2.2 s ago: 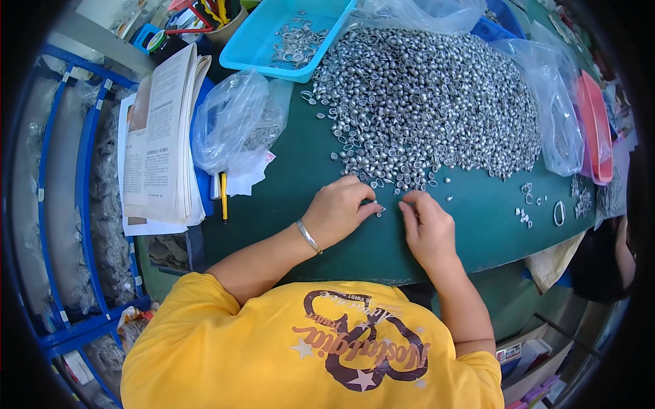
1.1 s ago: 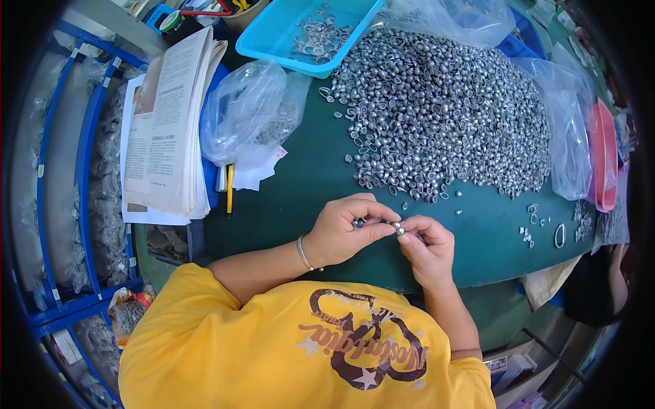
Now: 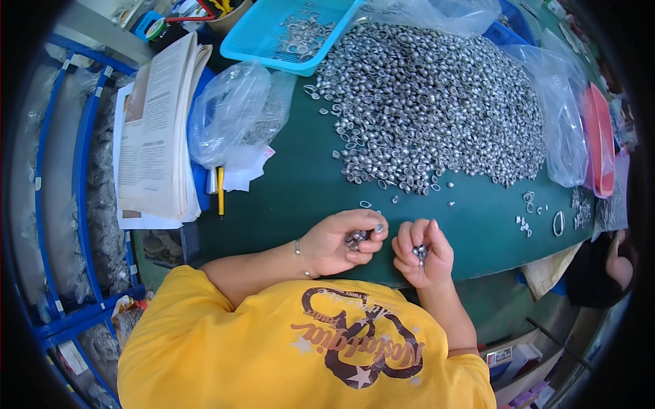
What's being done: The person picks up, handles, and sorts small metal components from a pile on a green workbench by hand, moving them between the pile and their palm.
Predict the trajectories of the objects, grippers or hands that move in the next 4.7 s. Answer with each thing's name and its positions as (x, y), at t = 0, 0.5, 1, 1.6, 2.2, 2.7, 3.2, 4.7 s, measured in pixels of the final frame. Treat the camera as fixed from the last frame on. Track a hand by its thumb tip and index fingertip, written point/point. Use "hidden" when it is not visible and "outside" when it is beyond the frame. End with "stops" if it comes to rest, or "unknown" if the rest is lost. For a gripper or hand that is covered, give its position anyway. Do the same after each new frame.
handful of silver metal caps: (356, 239) (355, 214) (362, 204) (370, 191) (378, 185) (386, 197) hidden hidden
handful of silver metal caps: (420, 253) hidden hidden hidden hidden (456, 215) hidden hidden
left hand: (371, 217)/(381, 227) (380, 217)/(384, 223) (397, 187)/(402, 180) (389, 196)/(392, 197) (398, 187)/(400, 188) (410, 203)/(412, 201) (401, 180)/(403, 174) (407, 200)/(404, 197)
right hand: (430, 220)/(416, 228) (454, 187)/(455, 182) (452, 217)/(446, 208) (432, 196)/(432, 189) (425, 199)/(425, 196) (439, 212)/(438, 207) (418, 185)/(417, 181) (418, 202)/(421, 198)

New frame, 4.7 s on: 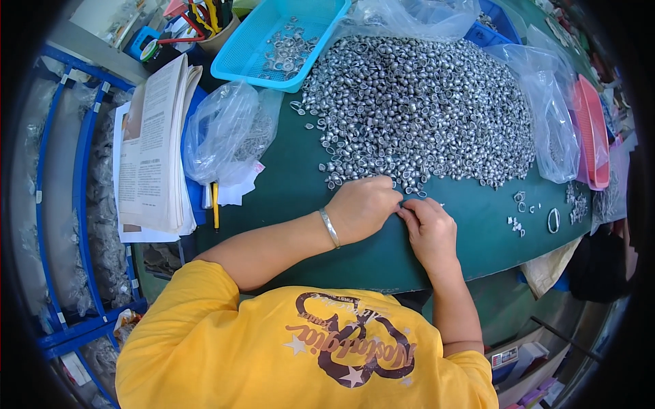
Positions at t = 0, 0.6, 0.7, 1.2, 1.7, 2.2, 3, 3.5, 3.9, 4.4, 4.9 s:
handful of silver metal caps: hidden hidden hidden (367, 216) (371, 227) (373, 233) (370, 192) (368, 165) (367, 183) (367, 207) (349, 185)
handful of silver metal caps: hidden (426, 228) (429, 231) (432, 235) (419, 249) (418, 253) (425, 243) (431, 227) (435, 214) (441, 210) (446, 206)
left hand: (395, 208)/(391, 206) (392, 213)/(395, 208) (394, 217)/(396, 212) (386, 227)/(389, 223) (391, 227)/(396, 236) (394, 235)/(395, 243) (380, 174)/(384, 182) (394, 161)/(397, 158) (391, 194)/(393, 189) (391, 220)/(392, 216) (368, 197)/(363, 187)
right hand: (406, 209)/(408, 206) (408, 215)/(411, 208) (408, 219)/(411, 211) (403, 227)/(411, 220) (388, 241)/(402, 233) (384, 249)/(405, 243) (396, 235)/(409, 230) (420, 198)/(421, 194) (412, 202)/(414, 197) (434, 220)/(429, 216) (429, 192)/(427, 191)

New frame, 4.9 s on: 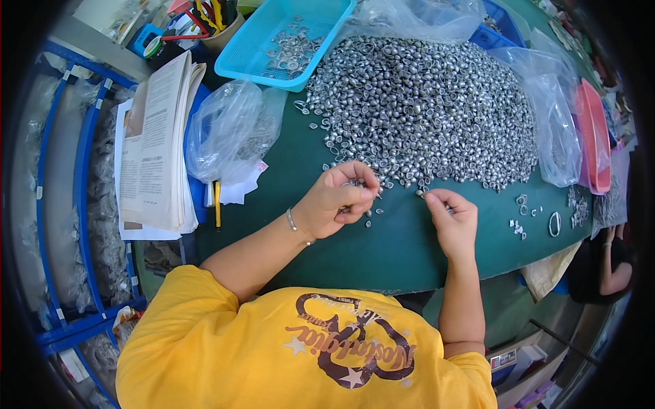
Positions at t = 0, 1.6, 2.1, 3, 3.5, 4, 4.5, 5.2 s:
handful of silver metal caps: (353, 186) (354, 195) (363, 195) (378, 194) (362, 219) (356, 222) (365, 219) (362, 188)
handful of silver metal caps: (449, 209) (450, 230) (441, 226) (427, 218) (429, 220) (421, 234) (407, 227) (406, 221)
left hand: (372, 198)/(368, 188) (371, 168)/(384, 176) (417, 190)/(413, 190) (400, 199)/(404, 192) (387, 196)/(396, 196) (380, 198)/(392, 197) (380, 194)/(391, 196) (352, 151)/(370, 170)
right hand: (432, 194)/(430, 193) (453, 212)/(443, 216) (434, 189)/(437, 189) (428, 193)/(422, 198) (429, 191)/(422, 194) (425, 197)/(415, 194) (407, 193)/(397, 199) (406, 192)/(403, 204)

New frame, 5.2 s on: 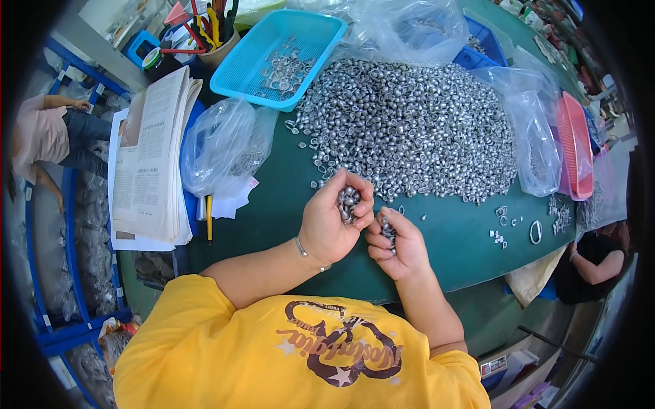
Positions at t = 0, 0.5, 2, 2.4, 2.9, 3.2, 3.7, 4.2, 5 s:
large clear plastic bag of metal parts: (409, 31) (409, 31) (381, 6) (365, 78) stops
handful of silver metal caps: (348, 203) (383, 226) hidden hidden hidden hidden hidden hidden hidden
small batch of loose silver caps: hidden hidden hidden (363, 184) (365, 235) (382, 229) stops
left hand: (338, 169)/(355, 187) (386, 203)/(383, 210) (338, 203)/(337, 176) (339, 203)/(342, 178) (350, 219)/(352, 215) (375, 209)/(378, 207) (378, 212)/(381, 209) (380, 218)/(385, 212) (391, 243)/(389, 241)
right hand: (389, 207)/(385, 218) (394, 202)/(385, 203) (366, 55)/(360, 51) (379, 166)/(372, 138) (387, 255)/(384, 235) (422, 224)/(418, 217) (408, 215)/(408, 210) (412, 230)/(411, 226) (398, 248)/(396, 239)

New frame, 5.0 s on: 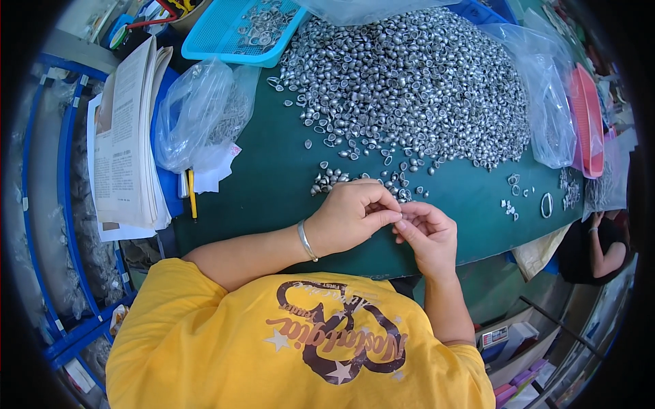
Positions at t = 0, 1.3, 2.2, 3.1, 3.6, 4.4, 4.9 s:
few silver metal caps: hidden (342, 189) (370, 207) (271, 54) (378, 140) (396, 184) (390, 179)
left hand: (394, 213)/(393, 210) (371, 194)/(372, 190) (398, 214)/(396, 207) (294, 53)/(284, 54) (388, 139)/(388, 134) (415, 164)/(423, 171) (402, 162)/(412, 166)
right hand: (403, 219)/(400, 207) (415, 184)/(413, 179) (403, 212)/(405, 207) (433, 203)/(435, 201) (432, 176)/(436, 169) (448, 197)/(448, 185) (435, 173)/(434, 169)

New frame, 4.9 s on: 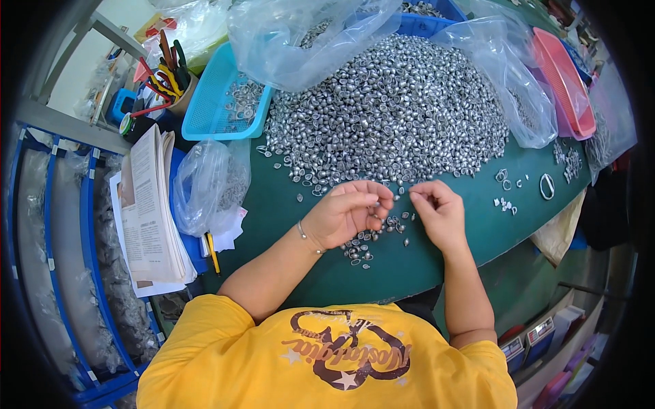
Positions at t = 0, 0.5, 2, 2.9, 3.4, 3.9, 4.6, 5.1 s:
few silver metal caps: (372, 212) hidden (380, 203) (373, 225) (385, 239) (366, 225) hidden hidden
silver metal ring piece: hidden hidden hidden (426, 10) (426, 10) (426, 10) (437, 29) (433, 27)
left hand: (379, 194)/(390, 196) (394, 200)/(395, 193) (401, 208)/(400, 204) (386, 212)/(391, 214) (389, 219)/(400, 226) (369, 200)/(375, 219) (372, 207)/(377, 226) (371, 206)/(378, 224)
right hand: (417, 195)/(416, 191) (413, 197)/(414, 195) (425, 228)/(420, 224) (421, 226)/(418, 228) (420, 208)/(419, 201) (434, 160)/(432, 156) (442, 39)/(437, 30) (439, 30)/(434, 27)

